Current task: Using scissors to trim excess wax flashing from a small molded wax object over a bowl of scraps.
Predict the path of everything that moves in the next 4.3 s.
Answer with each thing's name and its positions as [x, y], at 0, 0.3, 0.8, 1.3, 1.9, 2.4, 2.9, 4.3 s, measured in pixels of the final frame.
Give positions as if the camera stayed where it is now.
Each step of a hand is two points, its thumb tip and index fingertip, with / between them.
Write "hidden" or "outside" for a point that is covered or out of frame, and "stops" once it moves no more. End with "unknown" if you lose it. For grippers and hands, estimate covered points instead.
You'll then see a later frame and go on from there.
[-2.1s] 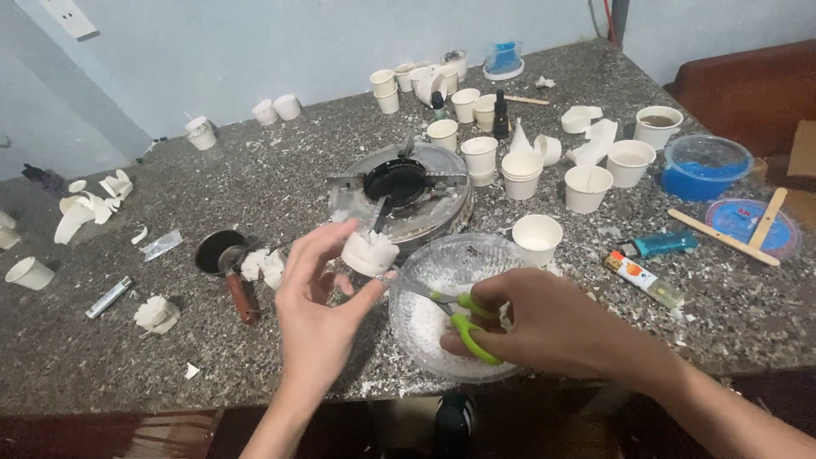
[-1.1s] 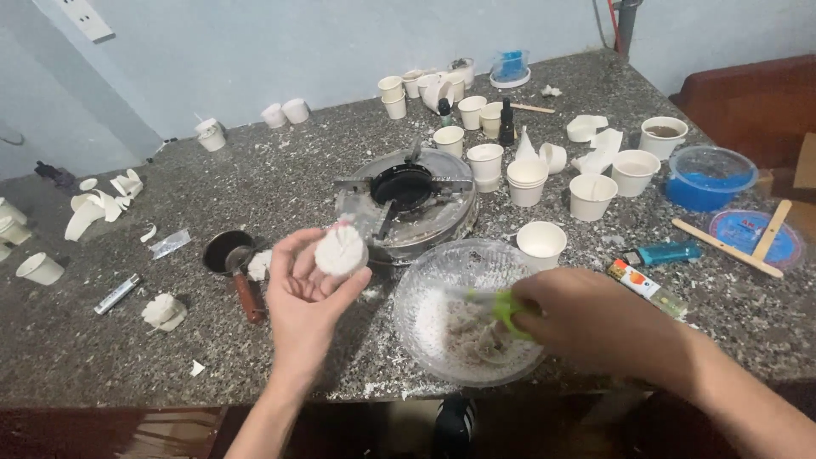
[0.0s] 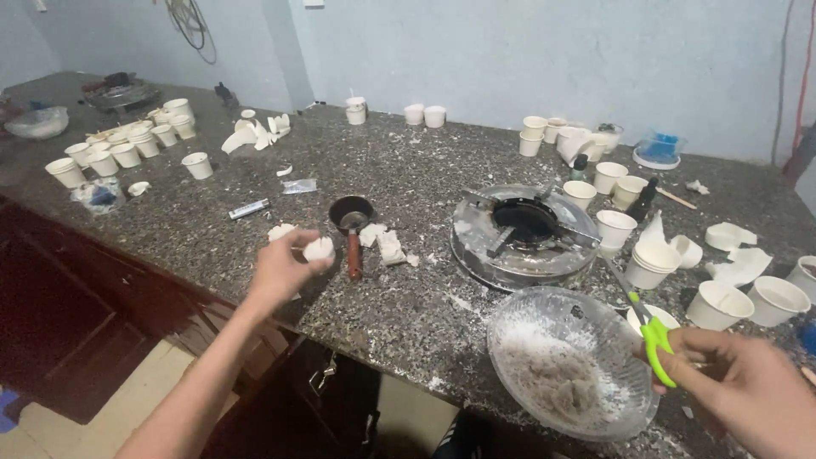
green-handled scissors: [648, 326] [650, 334] [659, 339] [813, 132] [694, 248] [698, 263] [689, 270] [641, 229]
left hand: [331, 264]/[322, 237] [298, 208]/[282, 185] [423, 314]/[427, 218] [651, 207]/[611, 165] [483, 214]/[482, 179] [530, 240]/[529, 202] [526, 245]/[526, 206] [326, 258]/[308, 230]
right hand: [655, 355]/[639, 375] [655, 358]/[654, 389] [659, 354]/[638, 373] [800, 155]/outside [691, 271]/[711, 275] [700, 290]/[714, 289] [690, 297]/[706, 292] [635, 258]/[651, 264]

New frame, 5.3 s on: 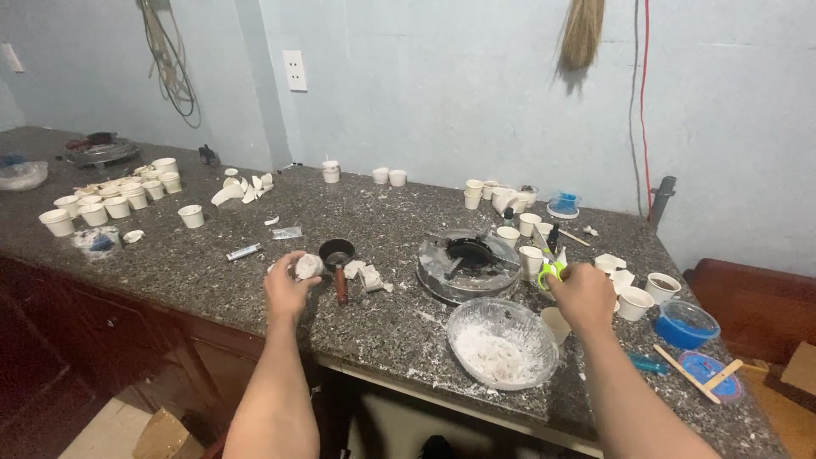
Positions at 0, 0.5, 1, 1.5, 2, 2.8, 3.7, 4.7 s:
green-handled scissors: [551, 264] [551, 266] [551, 267] [576, 272] [652, 266] [681, 283] [516, 332] [507, 346]
small white molded wax piece: [307, 266] [304, 260] [314, 289] stops
left hand: [320, 282]/[303, 257] [312, 262]/[301, 265] [322, 295]/[312, 283] [318, 273]/[283, 245] [388, 258]/[376, 217] [481, 249]/[478, 225] [434, 255]/[434, 234] [425, 262]/[425, 243]
right hand: [548, 282]/[560, 282] [554, 283]/[565, 279] [554, 284]/[564, 281] [574, 287]/[586, 286] [660, 289]/[670, 285] [666, 300]/[687, 304] [538, 332]/[543, 328] [522, 327]/[518, 328]

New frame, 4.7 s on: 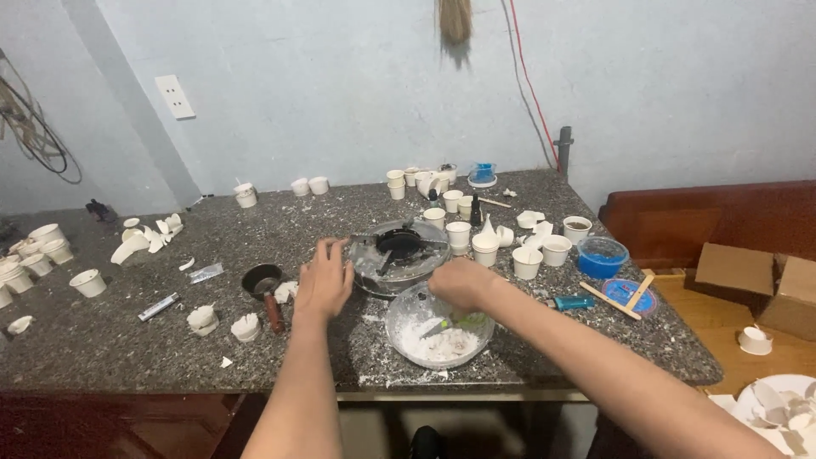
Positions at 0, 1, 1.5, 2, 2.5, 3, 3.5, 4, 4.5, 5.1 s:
white paper cup with wax: [556, 250] [553, 247] [547, 231] [463, 195] [382, 206] [389, 207] [386, 207] [378, 207] [495, 189] [557, 253]
left hand: [351, 265]/[348, 245] [323, 267]/[318, 250] [325, 265]/[319, 248] [398, 201]/[390, 209] [358, 186]/[390, 196] [374, 188]/[393, 200] [369, 188]/[385, 198] [364, 189]/[380, 200] [322, 199]/[340, 209] [243, 233]/[257, 231]
right hand: [462, 301]/[458, 303] [548, 255]/[569, 237] [543, 249]/[554, 217] [452, 221]/[467, 180] [390, 227]/[381, 196] [394, 228]/[391, 216] [397, 226]/[399, 217] [389, 228]/[371, 200] [476, 207]/[498, 184] [564, 256]/[558, 229]

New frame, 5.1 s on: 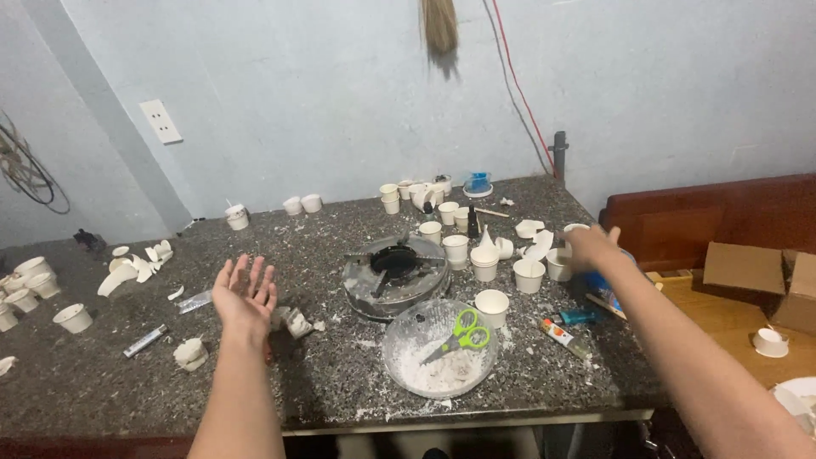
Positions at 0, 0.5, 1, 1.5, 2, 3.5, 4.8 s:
white paper cup with wax: [528, 275] [528, 270] [438, 233] [383, 239] [396, 232] [538, 282] [538, 282]
left hand: [230, 260]/[246, 257] [244, 257]/[258, 253] [356, 239]/[364, 240] [364, 218]/[397, 225] [367, 218]/[405, 232] [215, 296]/[238, 289] [211, 350]/[216, 350]
right hand: [566, 266]/[558, 238] [524, 285]/[531, 260] [445, 259]/[437, 214] [397, 264]/[389, 215] [407, 257]/[400, 210] [510, 263]/[512, 249] [473, 322]/[465, 312]

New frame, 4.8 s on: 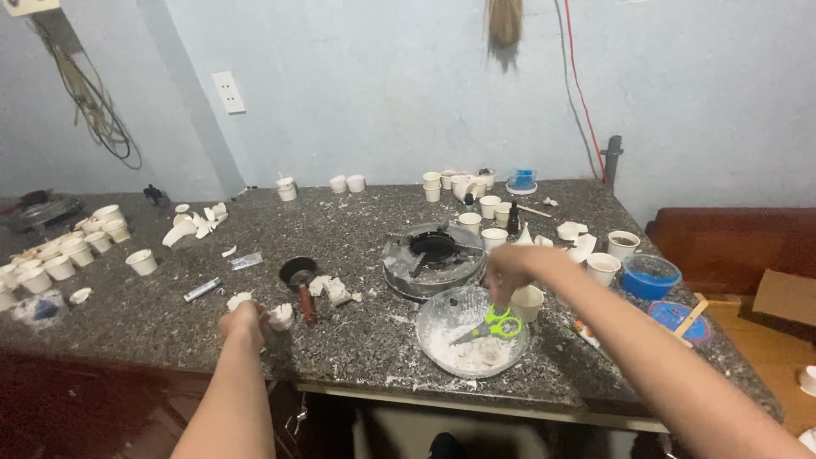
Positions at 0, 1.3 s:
green-handled scissors: [490, 328] [521, 311]
left hand: [258, 307]/[262, 307] [480, 340]/[475, 331]
right hand: [505, 313]/[499, 303] [549, 309]/[543, 306]

